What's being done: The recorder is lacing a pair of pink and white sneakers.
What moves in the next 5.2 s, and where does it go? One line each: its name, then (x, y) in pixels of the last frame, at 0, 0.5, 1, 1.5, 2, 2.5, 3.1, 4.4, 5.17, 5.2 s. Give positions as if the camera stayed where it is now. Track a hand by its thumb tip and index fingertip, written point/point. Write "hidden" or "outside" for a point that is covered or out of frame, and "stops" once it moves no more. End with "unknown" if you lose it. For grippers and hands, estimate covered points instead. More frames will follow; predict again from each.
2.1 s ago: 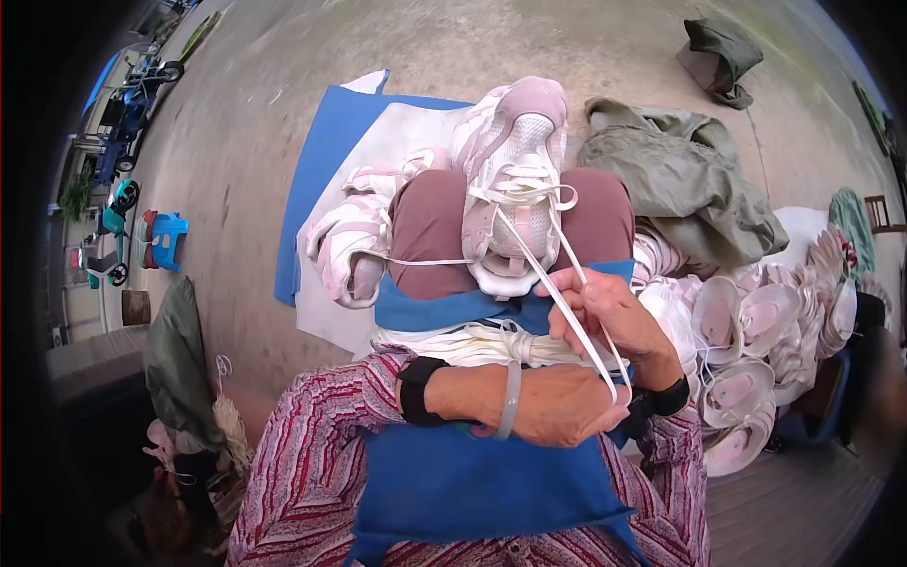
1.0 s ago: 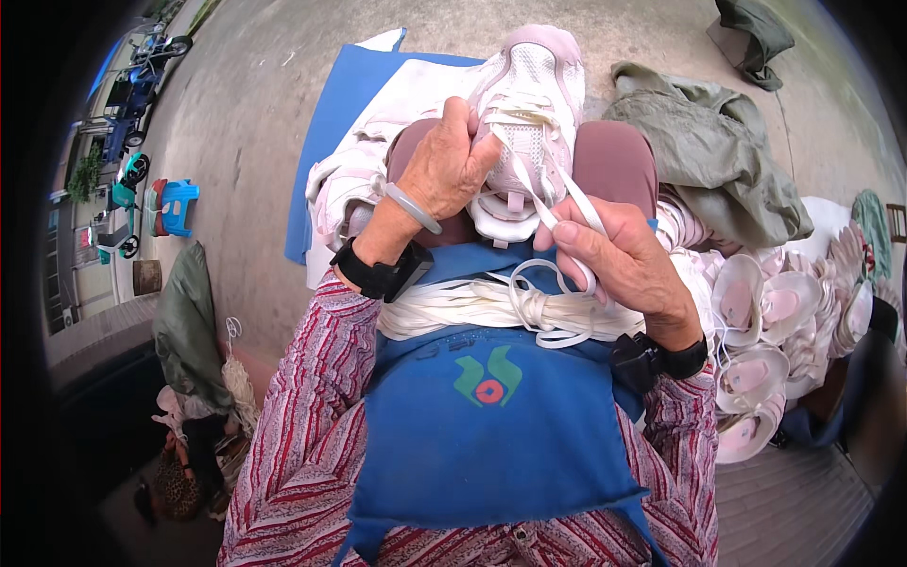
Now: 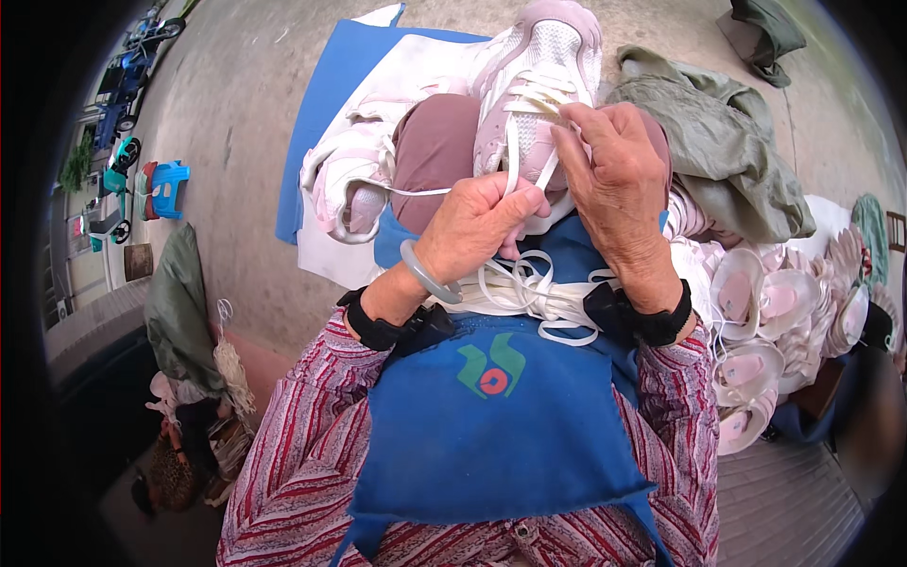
white flat shoelace: (522, 173) (507, 183) (515, 171) (504, 185) (584, 140) (551, 122) (506, 139) stops
left hand: (537, 189)/(544, 215) (509, 204)/(502, 233) (514, 193)/(533, 204) (481, 169)/(521, 197) (501, 193)/(522, 216) (353, 167)/(397, 169) (523, 168)/(540, 196) (510, 170)/(536, 178) stops
right hand: (566, 130)/(571, 115) (588, 117)/(590, 127) (543, 200)/(532, 168) (533, 226)/(524, 200) (850, 224)/(834, 193) (854, 232)/(823, 206) (582, 205)/(584, 168) (572, 163)/(571, 131) (576, 143)/(574, 123) (575, 144)/(573, 124)

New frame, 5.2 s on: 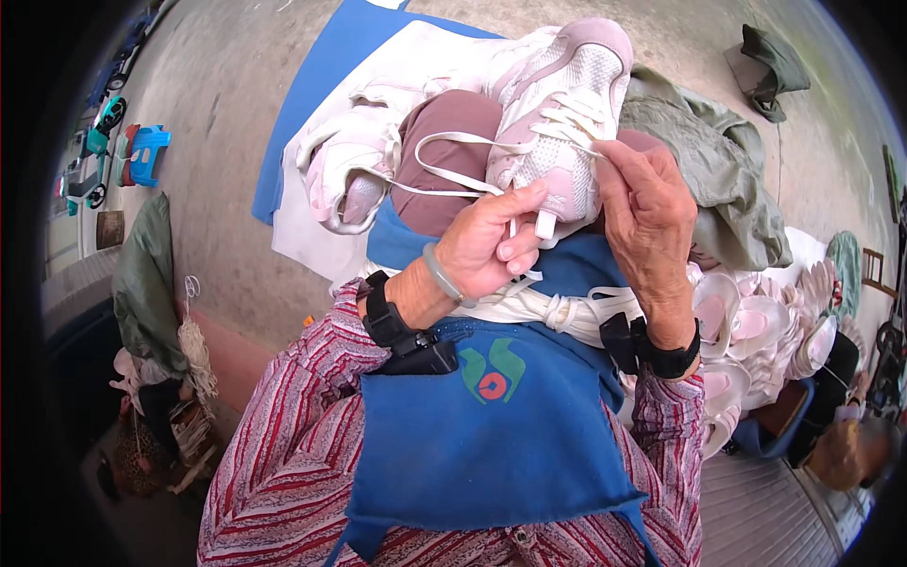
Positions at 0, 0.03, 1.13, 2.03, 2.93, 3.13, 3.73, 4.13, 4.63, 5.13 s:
white flat shoelace: (533, 143) (535, 143) (534, 148) (536, 147) (506, 147) (505, 146) (518, 214) (408, 147) (440, 204) (501, 137)
left hand: (534, 181)/(558, 199) (535, 181)/(558, 199) (534, 183)/(560, 200) (536, 184)/(558, 199) (541, 182)/(556, 204) (541, 181)/(555, 206) (546, 172)/(562, 209) (235, 251)/(236, 257) (377, 394)/(406, 392) (196, 155)/(203, 177)
right hand: (604, 167)/(606, 147) (602, 167)/(604, 147) (606, 176)/(606, 166) (598, 168)/(592, 148) (566, 170)/(574, 164) (566, 172)/(573, 158) (377, 457)/(368, 436) (474, 376)/(461, 348) (528, 167)/(522, 143) (687, 139)/(673, 127)

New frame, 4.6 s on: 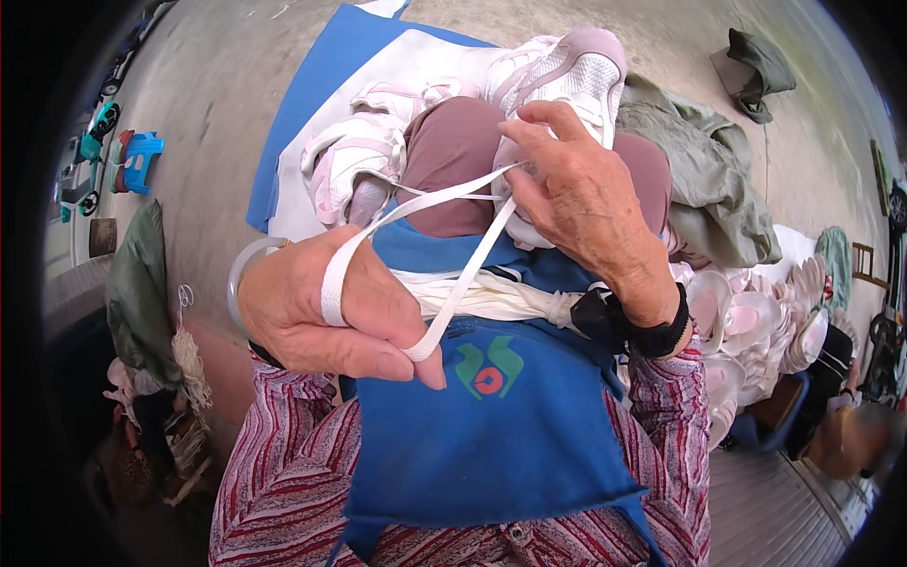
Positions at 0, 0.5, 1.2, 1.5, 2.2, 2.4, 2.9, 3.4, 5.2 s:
white flat shoelace: (446, 198) (505, 135) (552, 156) (556, 161) (502, 198) (482, 189) (485, 146) (492, 145) (555, 130)
left hand: (393, 379)/(420, 379) (202, 152)/(210, 174) (292, 80)/(366, 62) (516, 198)/(538, 216) (419, 183)/(410, 196) (394, 152)/(392, 137) (523, 255)/(521, 253) (536, 218)/(533, 217) (540, 162)/(547, 151)
right hand: (525, 166)/(519, 143) (673, 134)/(659, 124) (777, 259)/(629, 218) (657, 279)/(534, 265) (610, 245)/(587, 266) (583, 238)/(572, 255) (553, 240)/(543, 247) (565, 244)/(542, 232) (553, 203)/(526, 231)

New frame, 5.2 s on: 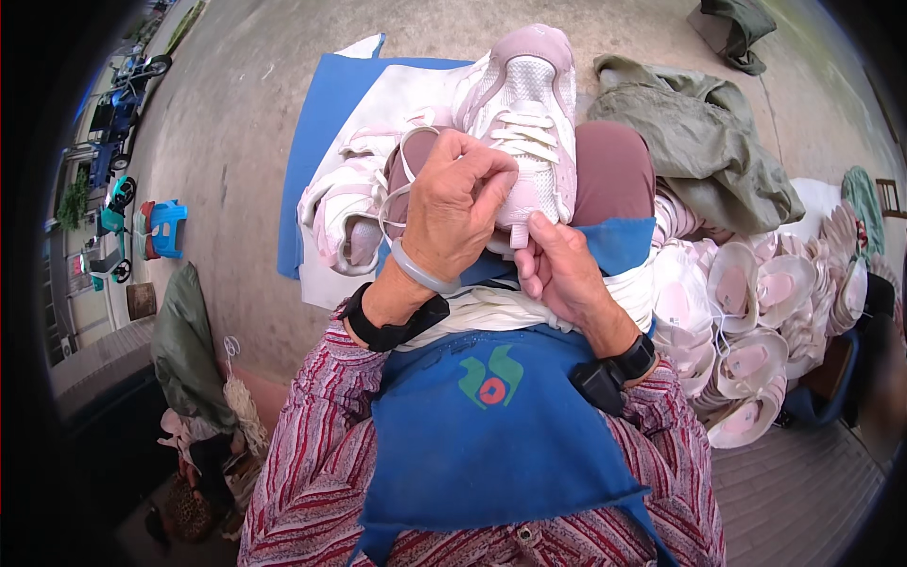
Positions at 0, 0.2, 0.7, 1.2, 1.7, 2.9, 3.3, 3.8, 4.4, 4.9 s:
white flat shoelace: (510, 142) (517, 141) (469, 162) (468, 161) (474, 163) (513, 165) (539, 163) (545, 161) (520, 162) (497, 148)
left hand: (504, 176)/(506, 164) (509, 170)/(506, 158) (486, 254)/(484, 242) (496, 211)/(519, 216) (504, 166)/(529, 178) (516, 206)/(529, 226) (510, 203)/(526, 224) (442, 229)/(462, 235) (432, 187)/(442, 146) (453, 190)/(473, 180)

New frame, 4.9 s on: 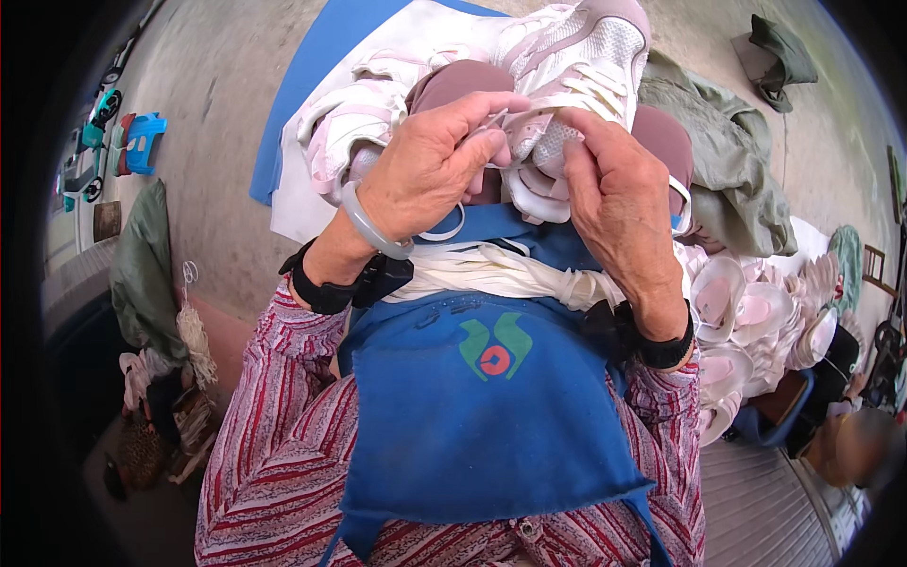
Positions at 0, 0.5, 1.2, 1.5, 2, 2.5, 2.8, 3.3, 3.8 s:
white flat shoelace: (560, 102) (571, 116) (573, 120) (576, 118) (579, 118) (580, 115) (575, 117) (579, 117) (595, 119)
left hand: (498, 132)/(519, 128) (508, 114)/(526, 99) (512, 110)/(514, 103) (520, 106)/(516, 101) (532, 103)/(525, 97) (536, 147)/(535, 85) (521, 133)/(533, 87) (520, 130)/(545, 115) (554, 141)/(575, 133)
right hand: (574, 144)/(563, 117) (626, 169)/(621, 148) (636, 158)/(632, 146) (633, 160)/(637, 143) (624, 150)/(631, 136) (628, 152)/(635, 148) (625, 150)/(628, 145) (626, 142)/(631, 138) (616, 140)/(627, 137)

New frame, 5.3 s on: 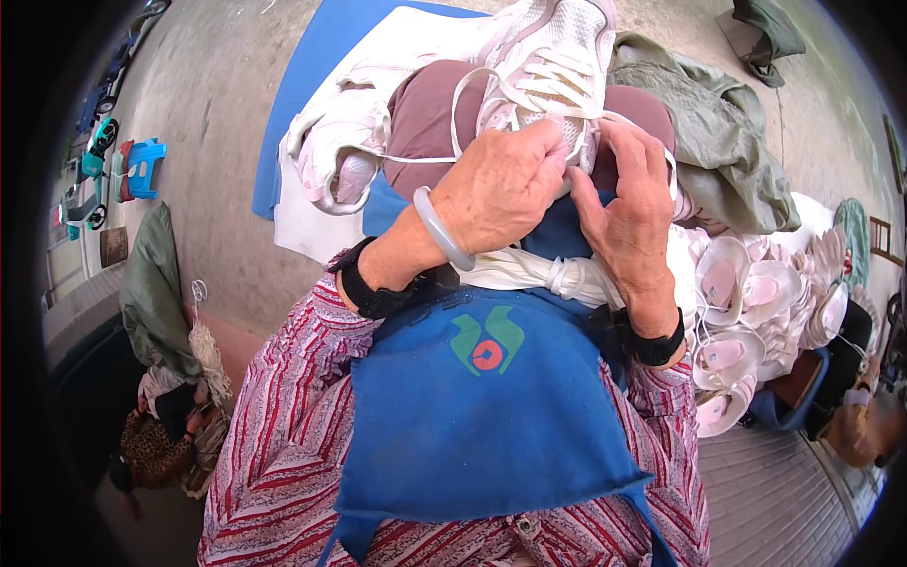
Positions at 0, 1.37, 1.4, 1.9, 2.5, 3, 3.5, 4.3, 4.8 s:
white flat shoelace: (556, 111) (545, 195) (546, 194) (543, 201) (530, 205) (552, 259) (515, 255) (502, 214) (498, 185)
left hand: (565, 160)/(556, 159) (544, 145)/(553, 201) (555, 155)/(558, 210) (553, 191)/(564, 211) (510, 111)/(494, 126) (491, 92)/(480, 105) (512, 100)/(502, 95) (483, 138)/(495, 177) (531, 176)/(533, 198)
right hand: (585, 176)/(605, 124) (522, 334)/(532, 345) (521, 335)/(530, 345) (509, 348)/(516, 339) (450, 392)/(465, 382) (537, 542)/(537, 494) (455, 489)/(483, 457) (407, 406)/(432, 385) (565, 224)/(542, 206)

